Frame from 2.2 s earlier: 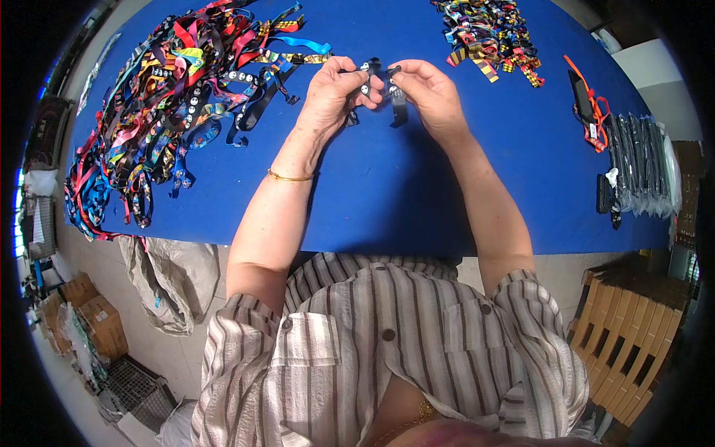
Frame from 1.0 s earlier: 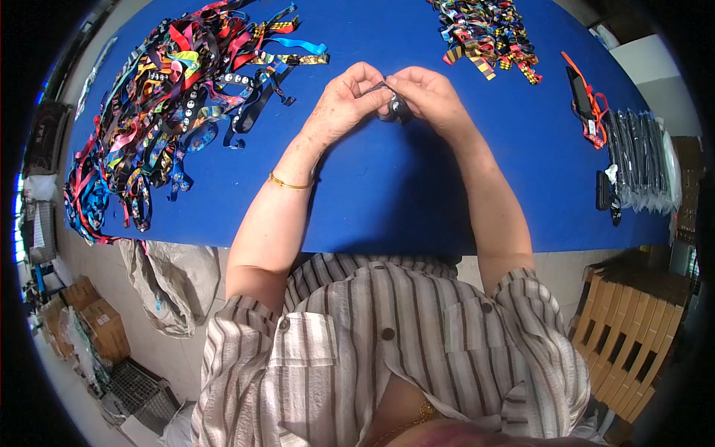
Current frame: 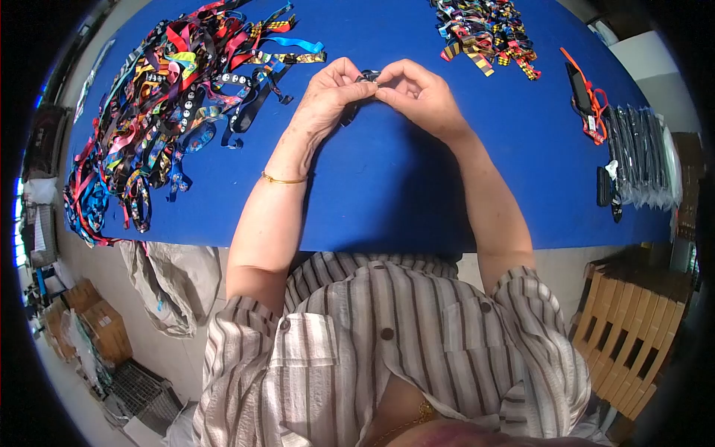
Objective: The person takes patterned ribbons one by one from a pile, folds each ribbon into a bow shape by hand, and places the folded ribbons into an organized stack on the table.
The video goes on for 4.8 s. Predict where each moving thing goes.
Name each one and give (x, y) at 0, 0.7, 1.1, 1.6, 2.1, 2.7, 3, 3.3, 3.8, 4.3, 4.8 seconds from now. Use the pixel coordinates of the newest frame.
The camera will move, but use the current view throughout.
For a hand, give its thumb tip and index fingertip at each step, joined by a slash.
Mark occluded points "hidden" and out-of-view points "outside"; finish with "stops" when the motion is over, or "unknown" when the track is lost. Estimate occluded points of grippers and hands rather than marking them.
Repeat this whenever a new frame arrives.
black ribbon with white skull pattern: (366, 80) (379, 79) (378, 74) (390, 88) (395, 88) (387, 72) (385, 70) (391, 73) (374, 76) (377, 79) (379, 82)
left hand: (372, 85)/(362, 82) (380, 87)/(363, 86) (373, 80)/(362, 80) (375, 87)/(373, 85) (383, 87)/(378, 83) (378, 80)/(384, 71) (362, 82)/(380, 68) (359, 79)/(382, 72) (377, 77)/(375, 62) (370, 74)/(372, 67) (376, 78)/(377, 72)
right hand: (382, 96)/(384, 86) (384, 91)/(388, 74) (387, 80)/(386, 73) (394, 75)/(384, 86) (400, 68)/(394, 77) (401, 67)/(407, 67) (398, 70)/(402, 69) (406, 66)/(410, 65) (393, 69)/(391, 72) (392, 76)/(387, 74) (400, 73)/(402, 70)

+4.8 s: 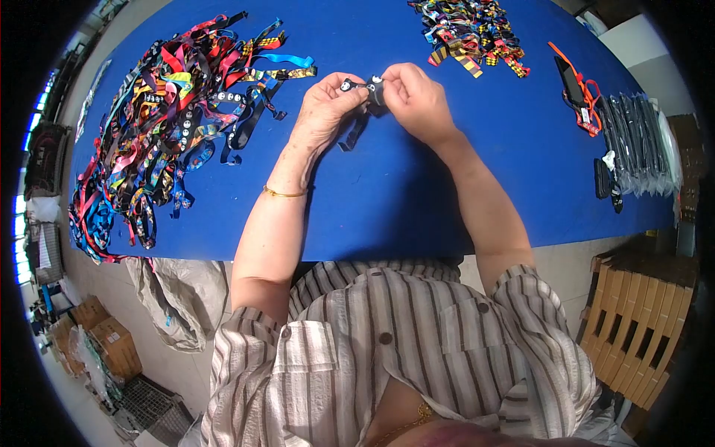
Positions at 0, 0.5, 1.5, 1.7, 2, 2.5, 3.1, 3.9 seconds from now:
left hand: (364, 89)/(365, 83) (356, 85)/(354, 81) (351, 81)/(354, 83) (351, 82)/(353, 86) (349, 78)/(350, 80) (361, 88)/(359, 77) (365, 90)/(368, 87) (353, 83)/(361, 78)
right hand: (387, 83)/(389, 79) (376, 94)/(379, 88) (369, 88)/(371, 85) (374, 82)/(375, 82) (376, 78)/(375, 80) (374, 79)/(372, 83) (380, 81)/(373, 81) (384, 79)/(373, 73)

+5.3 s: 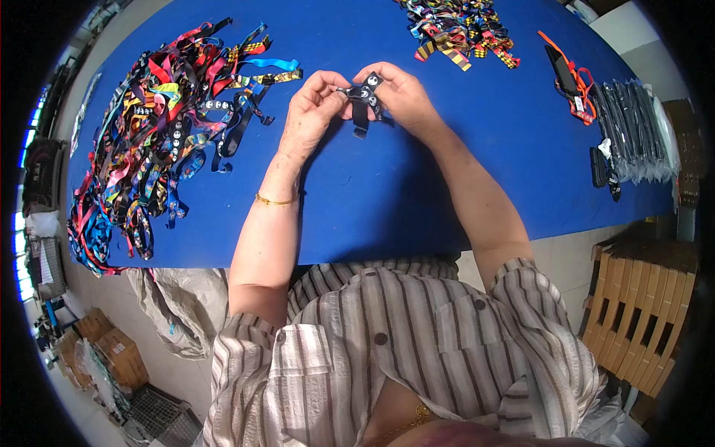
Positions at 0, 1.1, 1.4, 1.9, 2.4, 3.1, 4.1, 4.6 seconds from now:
left hand: (343, 91)/(350, 82) (341, 86)/(348, 83) (337, 80)/(341, 79) (345, 77)/(347, 80) (336, 79)/(349, 90) (356, 87)/(355, 96) (357, 92)/(353, 98) (355, 87)/(355, 82)
right hand: (367, 82)/(355, 81) (363, 86)/(354, 83) (367, 81)/(358, 79) (374, 79)/(358, 74) (377, 71)/(359, 73) (368, 75)/(363, 83) stops

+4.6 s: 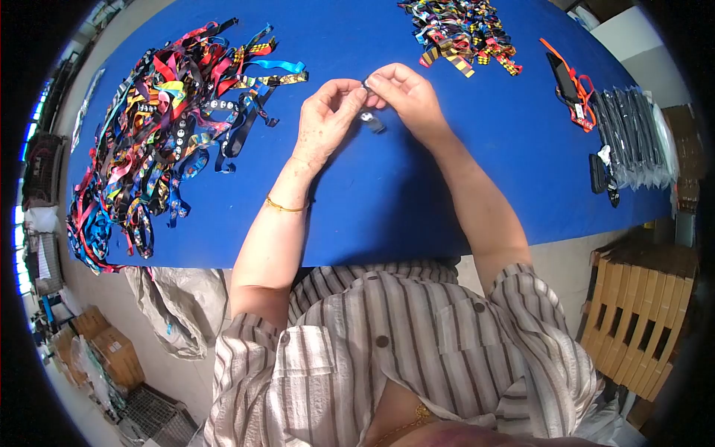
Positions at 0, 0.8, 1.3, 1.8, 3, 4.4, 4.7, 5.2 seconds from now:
black ribbon with white skull pattern: (368, 106) (363, 102) (366, 101) (366, 102) (385, 117) (509, 59) (509, 62) (507, 65)
left hand: (362, 91)/(362, 86) (359, 94)/(364, 94) (358, 92)/(358, 98) (346, 88)/(346, 87) (360, 112)/(372, 99) stops
right hand: (373, 79)/(369, 80) (369, 87)/(369, 89) (368, 90)/(366, 91) (369, 92)/(381, 99) (380, 108)/(389, 97) (511, 59)/(512, 57) (514, 59)/(518, 57) (495, 72)/(498, 63)

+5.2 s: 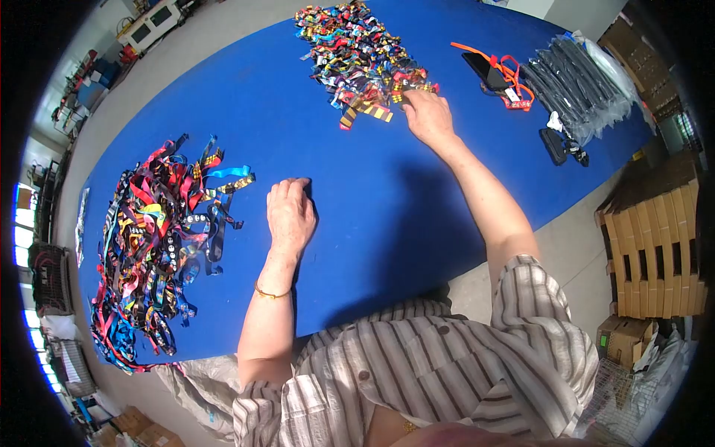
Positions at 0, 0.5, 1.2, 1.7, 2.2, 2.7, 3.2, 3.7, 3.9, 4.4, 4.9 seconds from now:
red and black ribbon bow with yellow checks: (418, 84) (404, 77) (407, 78) (407, 77) (408, 75) (416, 80) stops
left hand: (303, 197)/(306, 181) (303, 196)/(306, 182) (303, 197)/(306, 183) (303, 197)/(306, 183) (303, 197)/(306, 184) (298, 198)/(301, 188) (298, 199)/(301, 190) (297, 198)/(301, 189) (297, 198)/(301, 190) (286, 194)/(287, 182) (255, 178)/(246, 172)
right hand: (408, 105)/(409, 95) (417, 75)/(413, 68) (420, 76)/(421, 73) (410, 93)/(411, 85) (409, 92)/(410, 82) (337, 161)/(335, 157) (321, 175)/(315, 173) (321, 177)/(315, 174) (322, 176)/(316, 174) (326, 176)/(319, 173) (328, 175)/(322, 171)

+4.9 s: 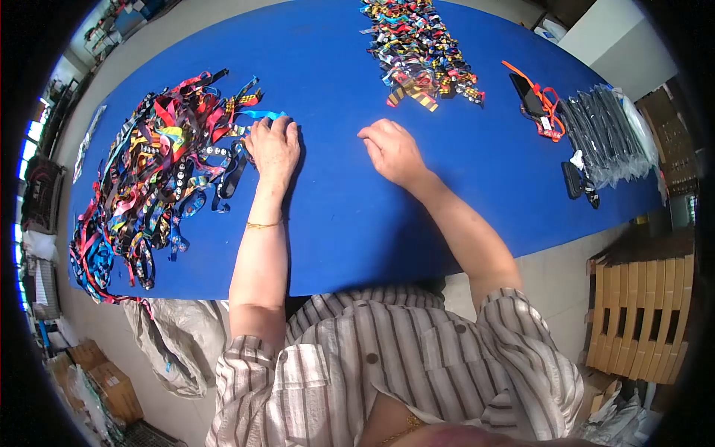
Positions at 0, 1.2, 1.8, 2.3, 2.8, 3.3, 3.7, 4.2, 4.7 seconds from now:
bright blue ribbon with multicolor print: (259, 114) (260, 119) (292, 155) (332, 128) (365, 130) (377, 133) (380, 131) stops
left hand: (292, 125)/(284, 117) (311, 131)/(298, 110) (374, 161)/(383, 141) (286, 126)/(284, 123) (276, 134)/(274, 132) stops
right hand: (370, 140)/(365, 135) (368, 141)/(363, 134) (367, 157)/(357, 139) (401, 135)/(396, 140) (453, 132)/(462, 141) (464, 138)/(471, 144) (482, 137)/(486, 138) (497, 135)/(498, 129) (498, 133)/(498, 131)

